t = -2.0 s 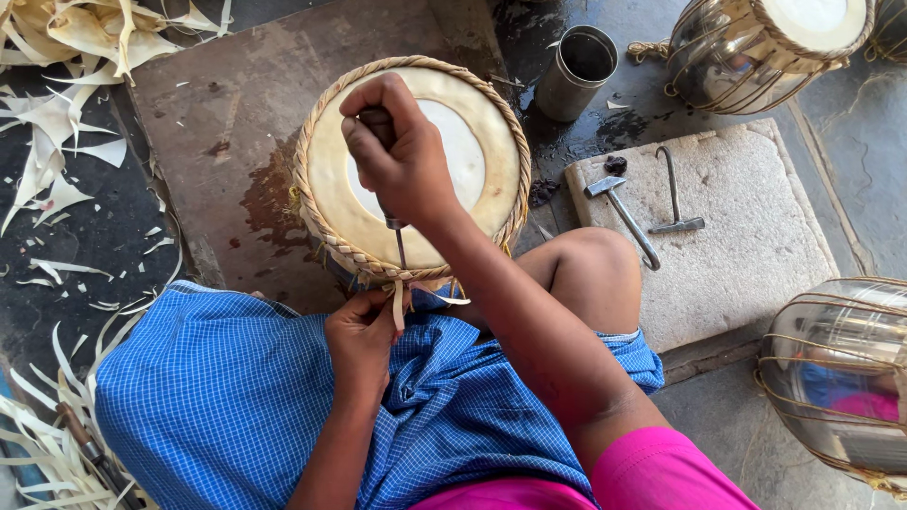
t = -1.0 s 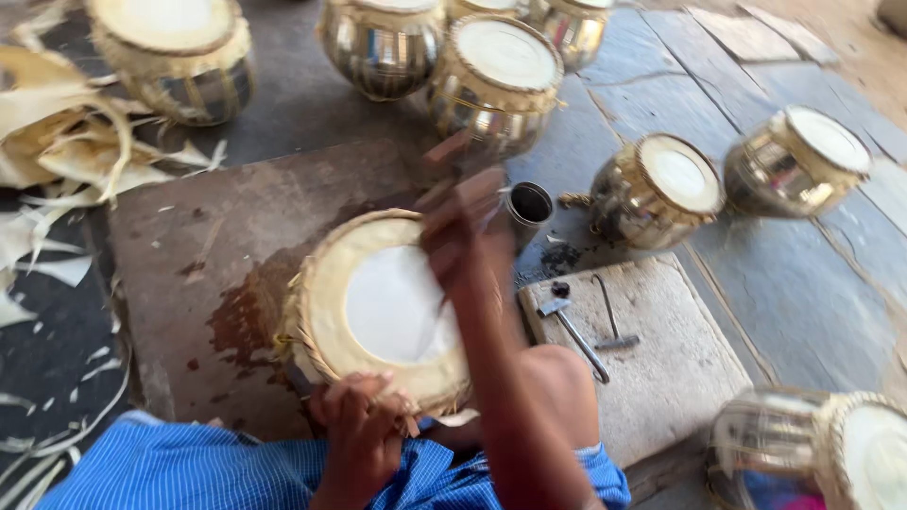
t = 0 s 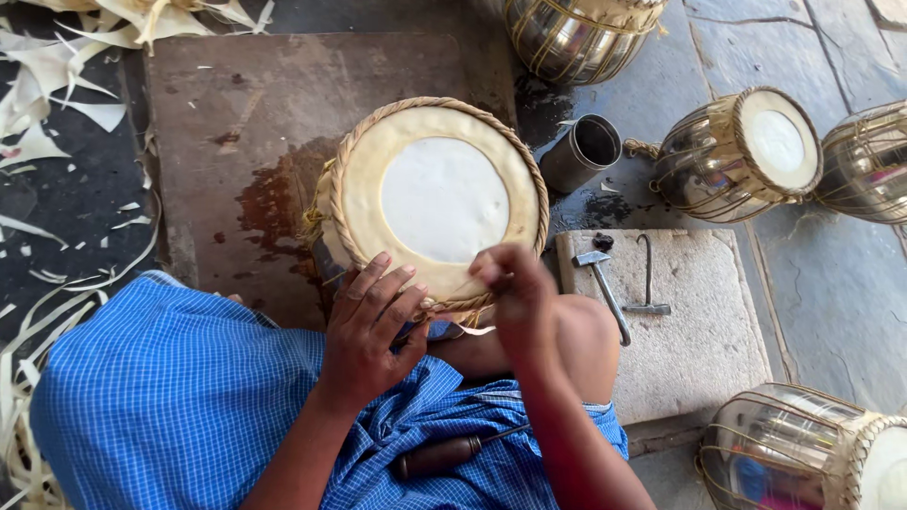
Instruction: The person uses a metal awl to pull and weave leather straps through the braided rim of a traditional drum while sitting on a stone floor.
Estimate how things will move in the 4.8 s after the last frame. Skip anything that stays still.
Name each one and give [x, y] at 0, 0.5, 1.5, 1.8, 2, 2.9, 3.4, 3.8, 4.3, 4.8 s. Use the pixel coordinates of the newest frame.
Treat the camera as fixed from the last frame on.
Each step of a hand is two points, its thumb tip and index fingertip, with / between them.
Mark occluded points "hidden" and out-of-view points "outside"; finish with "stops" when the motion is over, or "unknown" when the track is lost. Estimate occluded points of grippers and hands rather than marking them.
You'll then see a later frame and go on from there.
wooden-handled metal awl: [456, 452] [456, 452] [659, 314] [645, 139] [602, 139] [540, 202] [461, 189] [437, 184] [462, 230] [461, 216]
pale leather strap: [452, 319] [468, 316] hidden hidden hidden [462, 280] [452, 273] [447, 266] [441, 257] [435, 248]
left hand: [424, 320]/[423, 288] [434, 324]/[423, 298] [410, 301]/[406, 278] [445, 301]/[438, 269] [444, 284]/[438, 256] [458, 285]/[449, 277] [455, 283]/[441, 280] [449, 283]/[438, 284] [437, 271]/[428, 272] [433, 252]/[422, 255]
right hand: [469, 270]/[471, 267] [449, 297]/[447, 288] [670, 326]/[674, 297] [633, 147]/[675, 127] [608, 123]/[606, 128] [567, 217]/[569, 204] [527, 158]/[517, 160] [462, 145]/[456, 166] [438, 139]/[459, 191] [528, 200]/[506, 210]

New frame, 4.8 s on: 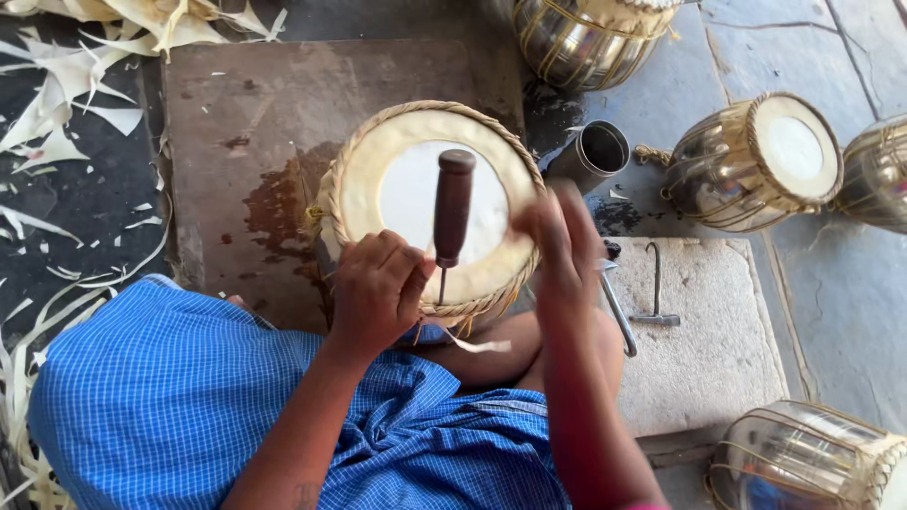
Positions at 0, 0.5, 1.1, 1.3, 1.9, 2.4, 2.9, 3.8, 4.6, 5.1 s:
wooden-handled metal awl: [451, 220] [451, 220] [451, 220] [451, 220] [451, 220] [451, 220] [431, 236] [425, 240] [426, 239] [650, 110]
pale leather strap: [479, 344] [428, 348] [425, 342] [422, 347] [420, 340] [412, 347] [403, 348] [400, 342] [410, 341] [433, 350]
left hand: [429, 259]/[418, 262] [425, 258]/[413, 265] [387, 276]/[383, 280] [416, 335]/[415, 344] [416, 347]/[430, 338] [424, 350]/[431, 343] [399, 342]/[399, 335] [405, 325]/[399, 329] [414, 321]/[422, 299] [431, 327]/[453, 320]
right hand: [527, 206]/[506, 217] [439, 372]/[428, 372] [430, 386]/[416, 365] [420, 393]/[408, 387] [447, 373]/[447, 366] [485, 300]/[484, 290] [406, 149]/[406, 146] [395, 153]/[397, 147] [405, 168]/[415, 141] [670, 75]/[723, 13]

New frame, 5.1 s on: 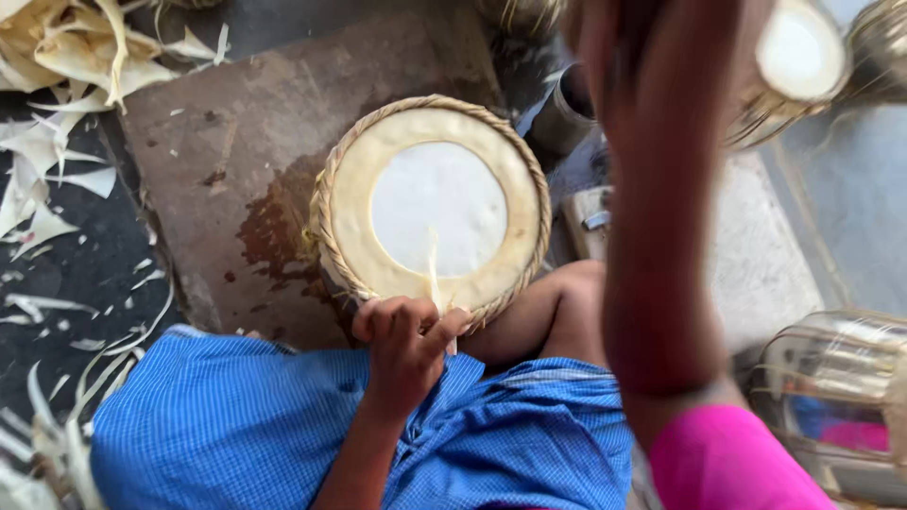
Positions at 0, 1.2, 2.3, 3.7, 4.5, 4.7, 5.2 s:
wooden-handled metal awl: [624, 57] [483, 451] [464, 458] [548, 264] [588, 343] [586, 332] [565, 355]
drum with braided rim and yellow cords: [434, 208] [411, 195] [413, 199] [403, 194] stops
pale leather strap: [434, 269] [434, 269] [434, 269] [424, 247] stops
pale leather strap: [452, 344] [525, 295] [522, 251] stops
left hand: [446, 322]/[466, 312] [451, 327]/[435, 283] [443, 304]/[428, 265] [469, 319]/[464, 295] [468, 317]/[460, 300] [466, 316]/[460, 303] [474, 316]/[459, 293]
right hand: [638, 13]/outside [464, 319]/[451, 269] [465, 467]/[456, 445] [566, 264]/[612, 222] [610, 388]/[560, 334] [601, 369]/[557, 322] [576, 391]/[548, 335]

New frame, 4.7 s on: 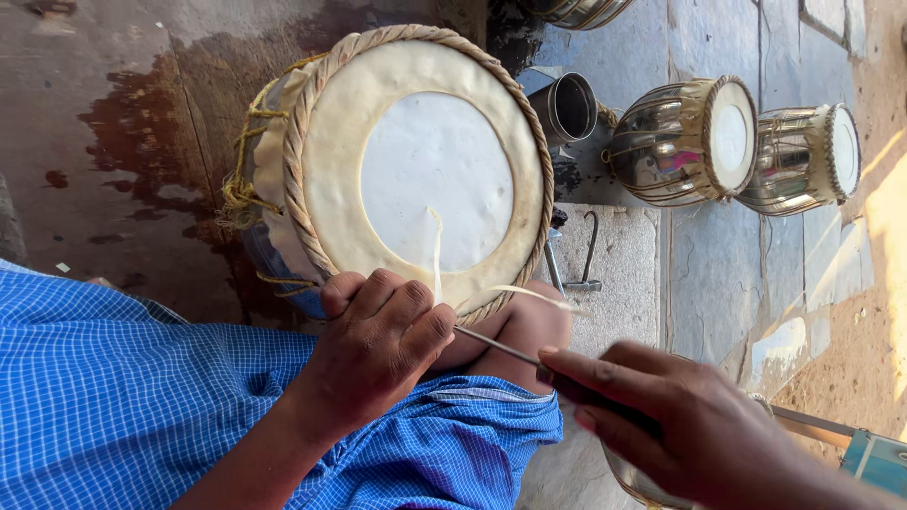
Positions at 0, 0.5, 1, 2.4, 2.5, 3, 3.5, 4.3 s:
wooden-handled metal awl: [567, 382] [536, 398] [469, 387] [457, 393] [457, 393] [452, 376] [443, 372] [447, 380]
drum with braided rim and yellow cords: [421, 180] [422, 179] [424, 174] [420, 166] [420, 166] [420, 166] [416, 164] [412, 164]
pale leather strap: [437, 258] [436, 254] [438, 245] [437, 295] [442, 293] [430, 291] [422, 279] [435, 281]
left hand: [440, 334]/[447, 323] [444, 332]/[449, 313] [439, 320]/[444, 302] [444, 314]/[429, 315] [446, 307]/[435, 306] [434, 291]/[417, 283] [421, 280]/[405, 286] [427, 290]/[416, 294]
right hand: [580, 427]/[542, 366] [537, 435]/[528, 376] [464, 421]/[472, 364] [451, 318]/[433, 288] [452, 317]/[443, 277] [433, 410]/[443, 334] [426, 402]/[427, 333] [424, 404]/[421, 335]

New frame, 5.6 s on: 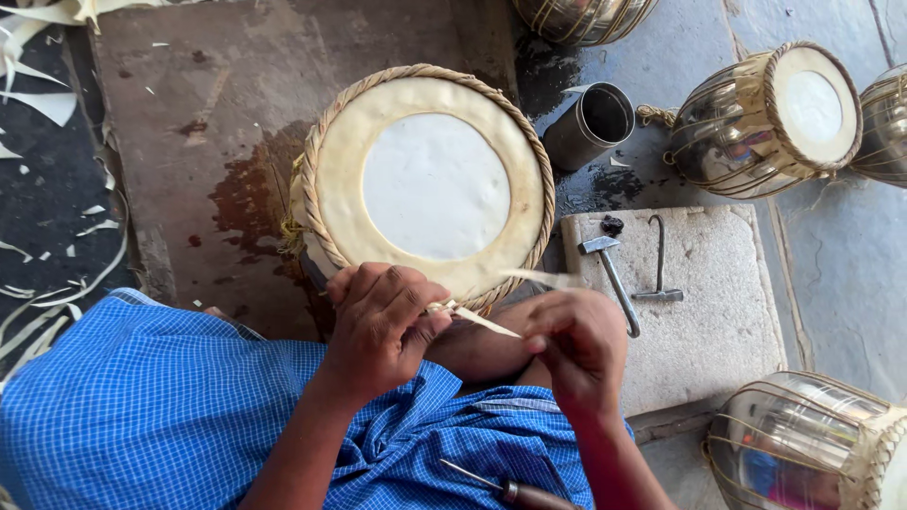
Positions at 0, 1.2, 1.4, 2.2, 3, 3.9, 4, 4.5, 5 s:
wooden-handled metal awl: [522, 494] [551, 462] [646, 419] [587, 254] [573, 325] [588, 372] [584, 384] [490, 381] [481, 387]
pale leather strap: [539, 276] [539, 276] [539, 276] [539, 276] [539, 276] [539, 276] [539, 276] [539, 276] [511, 302]
left hand: [450, 320]/[444, 297] [447, 319]/[446, 272] [448, 326]/[454, 300] [468, 335]/[468, 308] [466, 331]/[470, 302] [469, 326]/[472, 311] [468, 325]/[470, 312] [466, 312]/[463, 289] [480, 274]/[474, 267]
right hand: [536, 334]/[532, 323] [590, 496]/[572, 449] [692, 431]/[675, 365] [692, 240]/[708, 192] [587, 349]/[640, 304] [619, 422]/[589, 364] [600, 423]/[579, 364] [512, 398]/[500, 352] [567, 306]/[524, 314]

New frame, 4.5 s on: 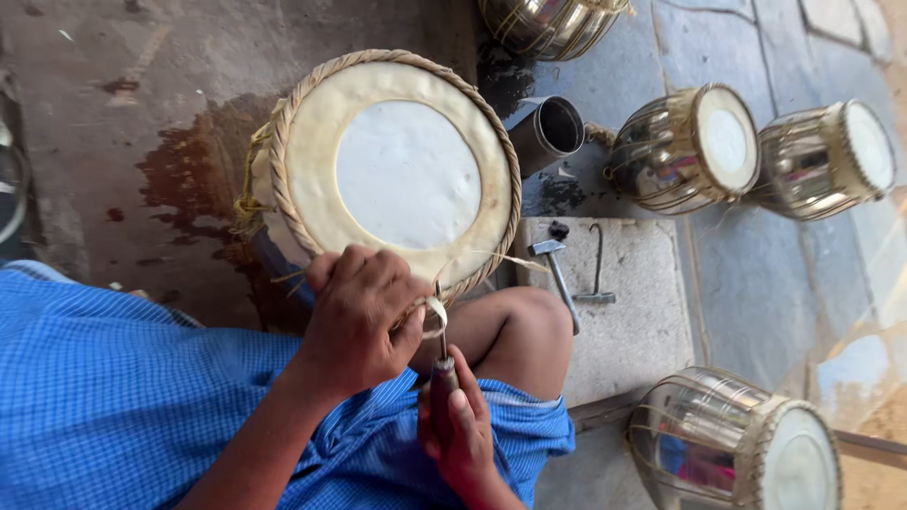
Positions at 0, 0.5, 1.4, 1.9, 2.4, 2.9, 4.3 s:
wooden-handled metal awl: [444, 375] [438, 380] [438, 380] [438, 380] [431, 364] [430, 365] [445, 472]
drum with braided rim and yellow cords: [397, 177] [396, 172] [399, 176] [399, 176] [399, 176] [398, 175] [390, 215]
pale leather strap: [499, 256] [483, 304] [475, 313] [468, 316] [433, 288] [441, 274] [448, 379]
left hand: [430, 305]/[430, 283] [444, 268]/[439, 261] [466, 317]/[456, 330] [440, 294]/[426, 303] [412, 270]/[394, 277] [426, 280]/[413, 281] [397, 330]/[386, 313]
right hand: [464, 392]/[452, 348] [522, 303]/[480, 311] [473, 337]/[461, 306] [464, 338]/[471, 286] [421, 382]/[418, 332] [422, 384]/[416, 338] [491, 403]/[481, 425]

